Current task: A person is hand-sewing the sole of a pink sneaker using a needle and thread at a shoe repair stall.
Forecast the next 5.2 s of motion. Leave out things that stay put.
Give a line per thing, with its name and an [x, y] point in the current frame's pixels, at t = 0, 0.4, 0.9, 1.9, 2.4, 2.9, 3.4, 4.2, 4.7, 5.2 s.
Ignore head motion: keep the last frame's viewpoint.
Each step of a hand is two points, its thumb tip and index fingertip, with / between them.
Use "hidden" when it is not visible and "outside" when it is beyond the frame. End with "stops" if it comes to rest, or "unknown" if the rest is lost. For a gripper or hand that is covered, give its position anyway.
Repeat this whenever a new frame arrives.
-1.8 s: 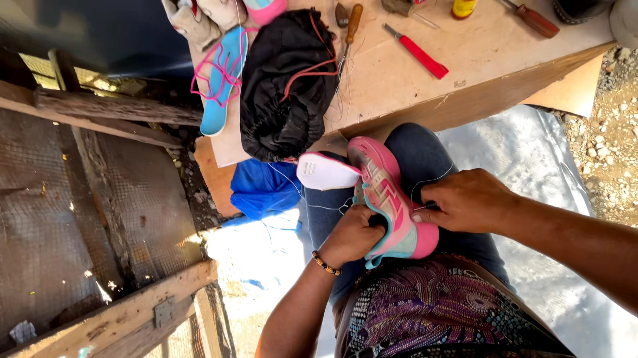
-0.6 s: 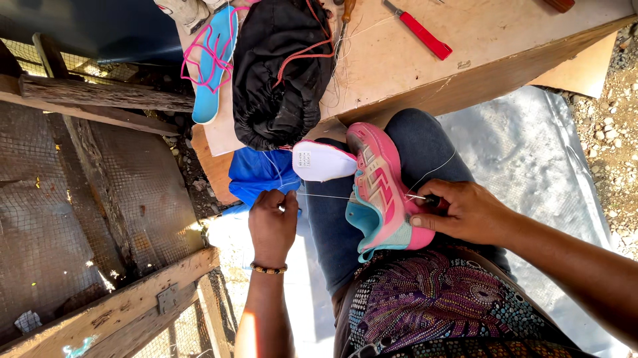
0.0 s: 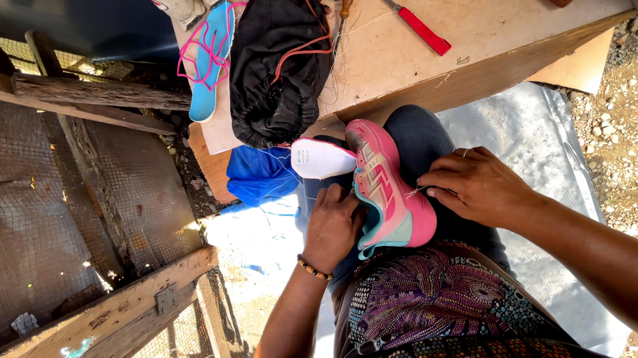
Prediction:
red-handled stitching awl: [476, 184] [511, 175] [483, 185] [434, 201] [490, 162] [442, 206] [440, 206] hidden hidden [416, 201]
white sewing thread: [416, 191] [433, 176] [434, 177] [421, 197] [424, 169] [423, 163] [423, 163] [423, 163] [423, 163] [432, 166]
left hand: [361, 212]/[357, 204] [350, 209]/[347, 209] [341, 229]/[344, 232] [351, 202]/[331, 209] [367, 216]/[356, 217] [392, 225]/[395, 223] [392, 224]/[399, 218] [394, 231]/[397, 224] [395, 224]/[395, 220] [334, 229]/[340, 227]
right hand: [431, 191]/[419, 182] [512, 155]/[495, 150] [487, 152]/[480, 135] [409, 219]/[429, 202] [471, 169]/[464, 160] [431, 212]/[412, 197] [432, 212]/[411, 201] [414, 215]/[415, 217] [409, 214]/[410, 209] [417, 208]/[423, 201]

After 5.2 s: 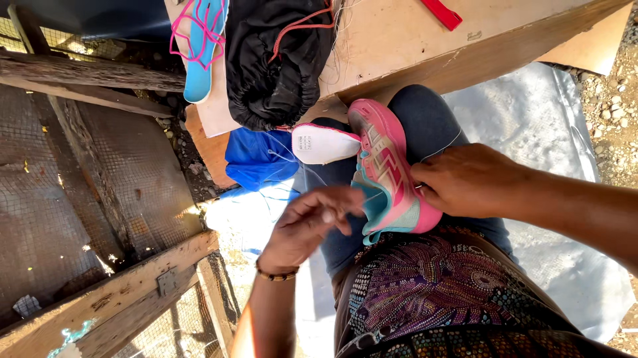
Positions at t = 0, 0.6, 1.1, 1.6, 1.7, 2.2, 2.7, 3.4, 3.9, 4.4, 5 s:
red-handled stitching awl: [421, 186] [434, 180] hidden hidden hidden [480, 199] [466, 197] [448, 193] [453, 194] [451, 200] [432, 197]
white sewing thread: [444, 148] [442, 147] [435, 184] [421, 177] [422, 179] [432, 180] [432, 153] [434, 166] [433, 144] stops
left hand: [336, 214]/[343, 213] [379, 197]/[393, 201] [369, 198]/[365, 204] [322, 184]/[317, 173] [335, 188]/[333, 178] [358, 196]/[358, 195] [358, 208]/[366, 200] [350, 190]/[329, 202] [396, 220]/[392, 211] [395, 219]/[374, 221] [398, 223]/[391, 221]
right hand: [422, 192]/[429, 186] [422, 193]/[449, 177] [470, 186]/[453, 191] [437, 181]/[424, 172] [435, 184]/[421, 175] [462, 183]/[452, 184] [568, 138]/[561, 144] [419, 210]/[443, 200] [445, 202]/[426, 179] [441, 206]/[418, 191] [426, 207]/[429, 206]

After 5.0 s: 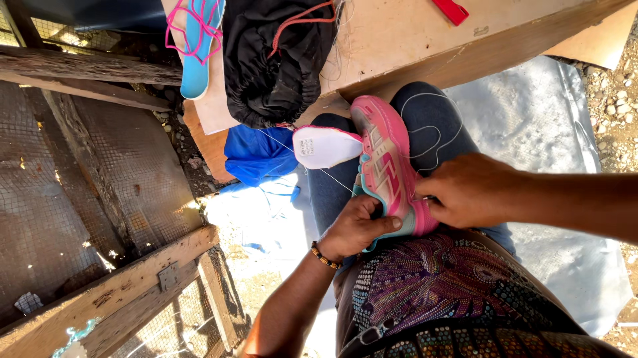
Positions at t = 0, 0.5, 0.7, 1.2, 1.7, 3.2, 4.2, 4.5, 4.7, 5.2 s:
red-handled stitching awl: [437, 196] [422, 193] [423, 185] [430, 186] [437, 186] hidden hidden hidden hidden [456, 185]
white sewing thread: [437, 145] [437, 145] [437, 145] [442, 141] [440, 142] [440, 165] [455, 165] [462, 160] [447, 190] [443, 188]
left hand: [402, 222]/[395, 220] [399, 211]/[401, 199] [360, 204]/[356, 186] [375, 194]/[385, 196] [382, 202]/[392, 206] [325, 183]/[319, 173] [354, 218]/[347, 228] [370, 204]/[373, 202] [367, 196]/[349, 197] [339, 188]/[330, 186]
right hand: [430, 206]/[433, 204] [422, 202]/[420, 194] [426, 196]/[426, 187] [427, 193]/[432, 180] [426, 197]/[442, 183] [441, 184]/[427, 177] [580, 124]/[572, 128] [428, 212]/[431, 169] [427, 215]/[450, 200] [437, 202]/[438, 183]

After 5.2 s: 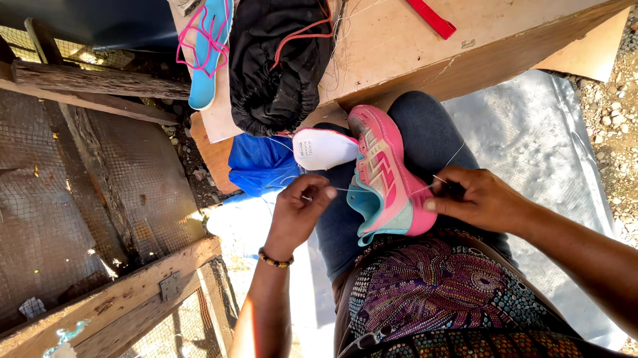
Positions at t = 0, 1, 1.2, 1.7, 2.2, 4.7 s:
pink and turquoise sneaker: [387, 174] [388, 174] [388, 174] [384, 174] [378, 176] [374, 199]
red-handled stitching awl: [449, 189] [453, 203] [452, 203] hidden hidden hidden
white sewing thread: [429, 186] [435, 169] stops
left hand: [335, 192]/[326, 189] [399, 217]/[376, 220] [400, 217]/[373, 220] [402, 221]/[402, 217] [400, 220]/[406, 205] [99, 66]/[93, 30]
right hand: [430, 205]/[432, 187] [444, 209]/[423, 194] [445, 209]/[422, 194] [430, 214]/[438, 208] [418, 212]/[412, 203] unknown

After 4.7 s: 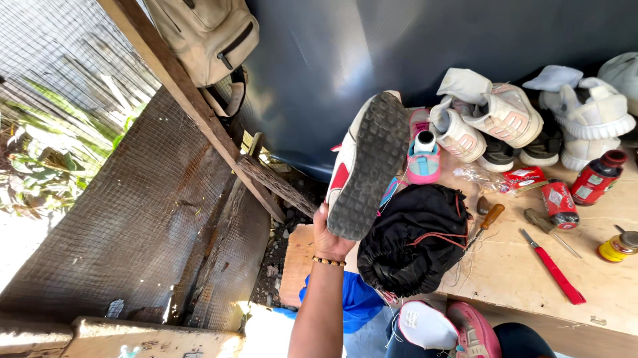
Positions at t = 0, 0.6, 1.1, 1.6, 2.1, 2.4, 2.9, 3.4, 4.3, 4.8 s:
white and red sneaker: [367, 164] [450, 220] [457, 275] [454, 286] [454, 268] [453, 251] [454, 253] [461, 249] [472, 239] [356, 141]
left hand: [326, 203]/[335, 186] [433, 279]/[417, 283] [460, 233]/[431, 170] [464, 235]/[446, 179] [450, 228]/[426, 179] [443, 223]/[430, 195] [445, 228]/[433, 198] [450, 285]/[422, 241] [465, 302]/[426, 251] [353, 184]/[350, 174]

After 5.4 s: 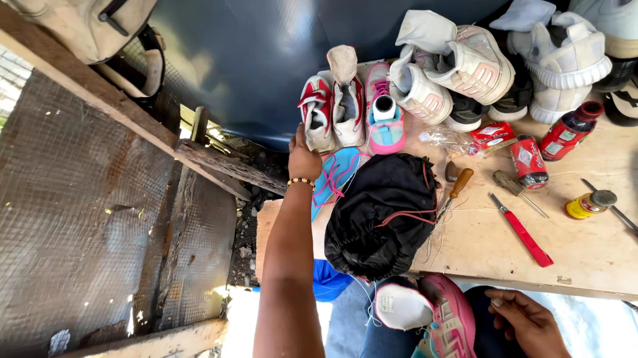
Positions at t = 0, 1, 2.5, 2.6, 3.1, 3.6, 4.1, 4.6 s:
pink and turquoise sneaker: [449, 323] [450, 337] [450, 341] [451, 342] [449, 346] [443, 346] [439, 353] [441, 355]
white and red sneaker: [317, 114] [321, 128] [321, 128] [321, 128] [321, 128] [321, 128] hidden hidden
left hand: [314, 154]/[304, 125] outside outside outside outside [370, 326]/[363, 332] outside outside
right hand: [495, 302]/[487, 293] outside outside outside outside outside outside outside

